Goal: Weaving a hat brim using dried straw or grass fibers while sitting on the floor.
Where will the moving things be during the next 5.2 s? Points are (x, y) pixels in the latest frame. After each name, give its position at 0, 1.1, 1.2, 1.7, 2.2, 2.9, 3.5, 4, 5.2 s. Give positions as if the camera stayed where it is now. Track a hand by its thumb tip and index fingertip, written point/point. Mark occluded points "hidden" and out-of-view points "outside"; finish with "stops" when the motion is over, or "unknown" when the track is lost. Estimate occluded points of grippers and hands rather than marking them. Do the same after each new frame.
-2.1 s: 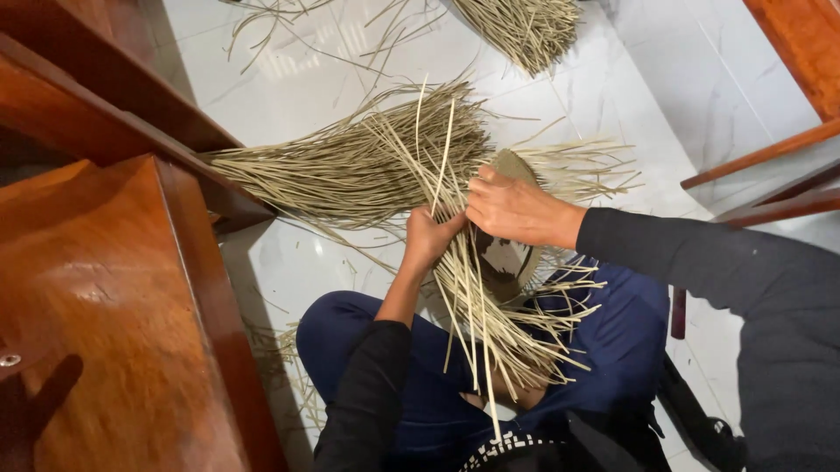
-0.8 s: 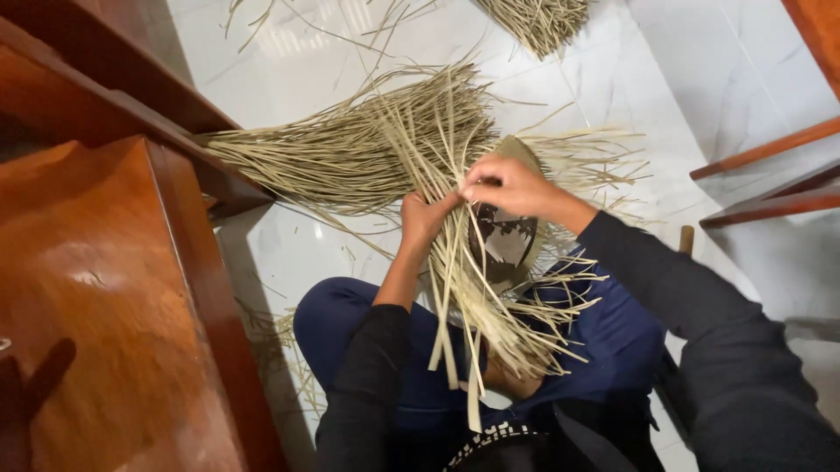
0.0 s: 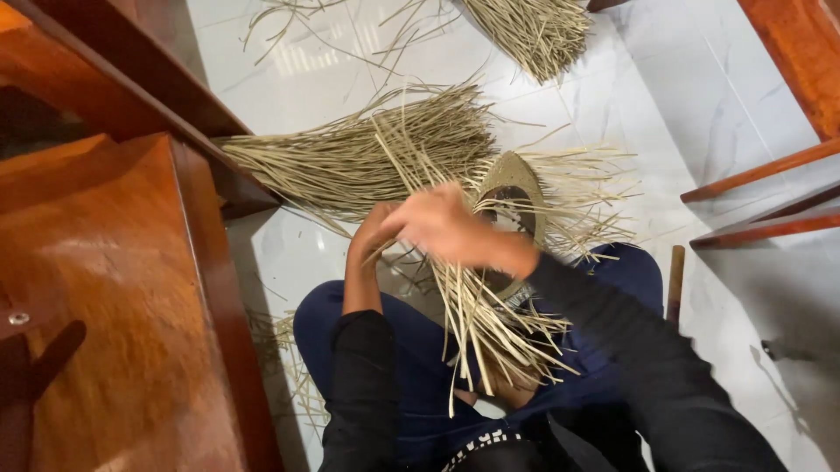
partly woven straw hat on a mold: (496, 229) (491, 245) stops
right hand: (405, 227)/(388, 225) (427, 217)/(448, 210) (425, 219)/(447, 209) (423, 126)/(430, 134) (438, 213)/(467, 208) (427, 214)/(463, 207) (421, 221)/(448, 212) (429, 210)/(444, 207) (438, 213)/(456, 205)

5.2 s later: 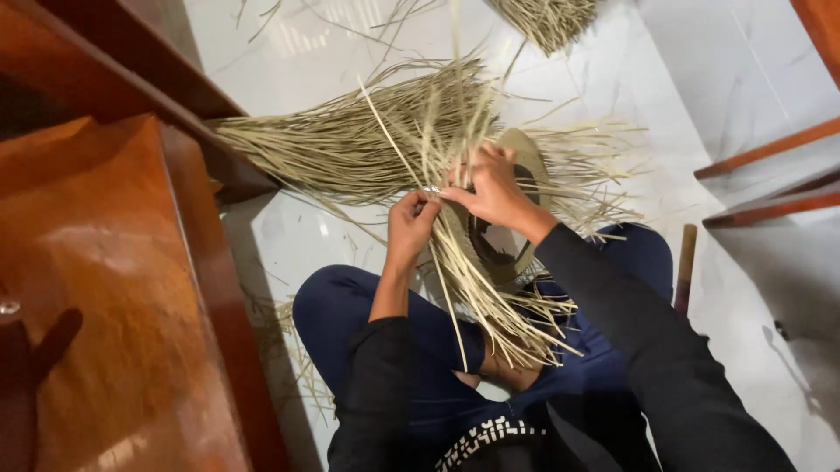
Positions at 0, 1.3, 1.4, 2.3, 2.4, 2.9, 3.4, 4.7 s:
left hand: (435, 204)/(433, 206) (445, 202)/(443, 204) (446, 204)/(445, 208) (457, 203)/(453, 200) (454, 205)/(451, 201) (458, 205)/(455, 204) (464, 198)/(461, 194) (474, 192)/(466, 202)
right hand: (439, 199)/(457, 190) (446, 202)/(466, 194) (453, 208)/(469, 200) (453, 192)/(463, 188) (453, 187)/(467, 182) (458, 187)/(470, 182) (468, 186)/(477, 185) (480, 232)/(479, 209)

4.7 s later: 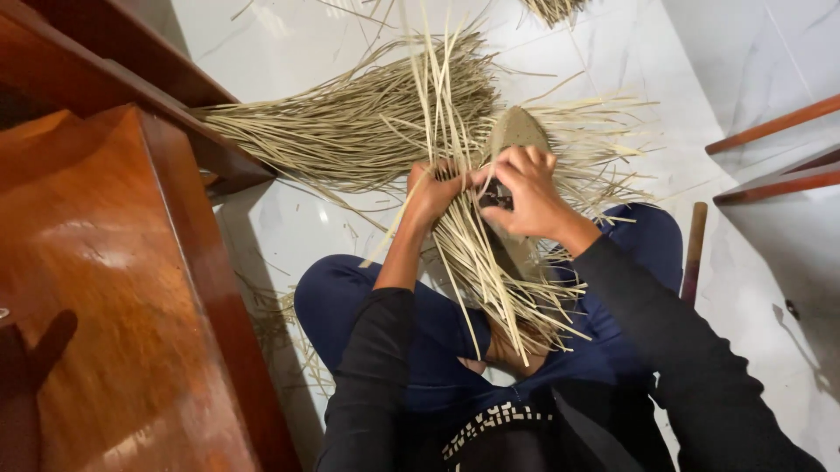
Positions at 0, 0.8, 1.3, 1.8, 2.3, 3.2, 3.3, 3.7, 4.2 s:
partly woven straw hat on a mold: (501, 212) (496, 209) (495, 199) (502, 213) (503, 209) (508, 208) (507, 206) (533, 198) (544, 187)
left hand: (475, 170)/(467, 182) (476, 171)/(459, 177) (465, 166)/(440, 186) (473, 170)/(459, 167) (468, 167)/(452, 164) (471, 215)/(449, 212) (467, 217)/(446, 215) (502, 216)/(481, 206) (461, 202)/(456, 199)
right hand: (482, 213)/(480, 189) (476, 167)/(485, 166) (477, 58)/(477, 70) (477, 170)/(484, 167) (490, 213)/(495, 208) (527, 234)/(559, 174) (520, 228)/(553, 169) (546, 216)/(578, 158) (562, 203)/(591, 147)

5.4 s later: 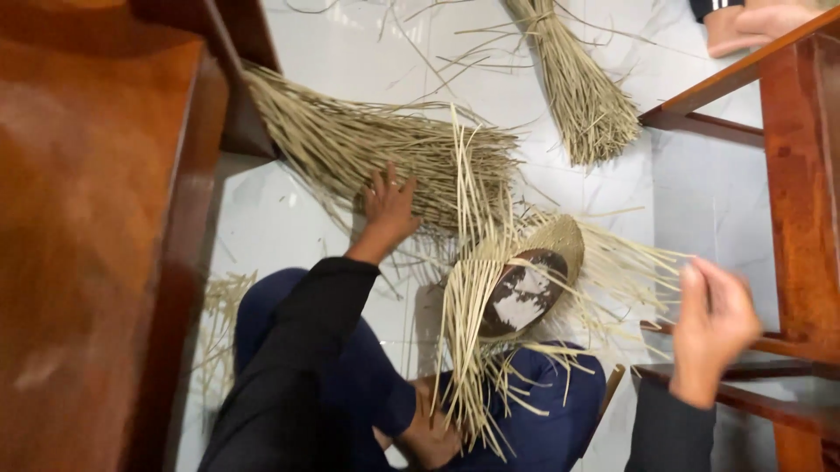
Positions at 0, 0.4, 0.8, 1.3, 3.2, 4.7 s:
long single straw strand: hidden hidden (375, 103) (364, 108) hidden outside
left hand: (419, 220)/(411, 177) (425, 237)/(424, 203) (429, 234)/(428, 204) (422, 231)/(421, 217) (346, 241)/(353, 211) outside
right hand: (687, 269)/(691, 261) (523, 142)/(522, 131) (476, 118)/(473, 108) (461, 110)/(463, 110) (702, 370)/(704, 341) (598, 463)/(590, 447)

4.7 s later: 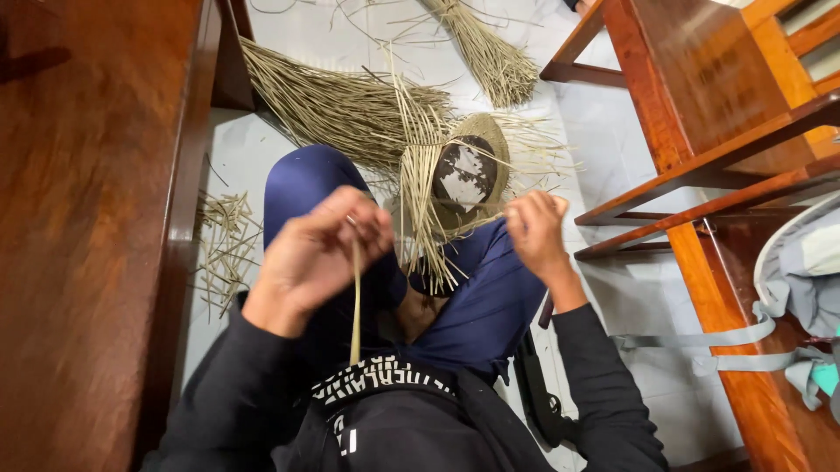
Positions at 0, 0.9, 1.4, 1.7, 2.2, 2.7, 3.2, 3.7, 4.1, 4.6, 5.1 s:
long single straw strand: (357, 269) (301, 138) (244, 44) (306, 193) (343, 150) (329, 183) (415, 179) (367, 107) (364, 130) (351, 139) (291, 150)
right hand: (511, 210)/(510, 214) (645, 259)/(645, 265) (600, 243)/(596, 239) (456, 203)/(454, 213) (437, 151)/(419, 161) (422, 165)/(420, 170) (521, 166)/(518, 171) (420, 180)/(408, 171) (411, 162)/(400, 167) (406, 154)/(411, 170) (483, 181)/(480, 195)

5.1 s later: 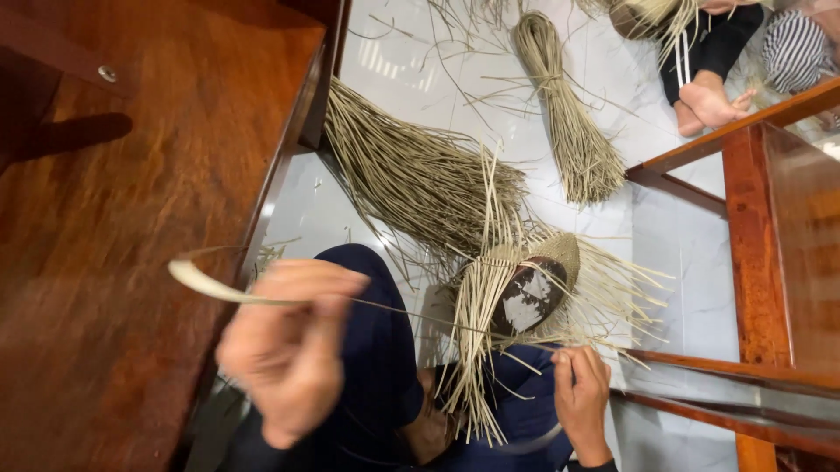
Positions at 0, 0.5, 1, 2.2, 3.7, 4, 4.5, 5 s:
long single straw strand: (367, 303) (298, 397) (433, 319) (631, 341) (581, 305) (580, 302) (590, 297) (569, 275)
left hand: (339, 289)/(349, 294) (4, 326)/(54, 322) (400, 347)/(379, 318) (569, 278)/(564, 287) (534, 261)/(527, 275) (536, 262)/(526, 278) (544, 289)/(546, 289) (467, 215)/(470, 219)
right hand: (565, 354)/(554, 362) (610, 435)/(604, 435) (598, 411)/(591, 396) (552, 401)/(551, 410) (581, 376)/(587, 377) (575, 390)/(581, 391) (565, 352)/(568, 345) (582, 274)/(573, 275)

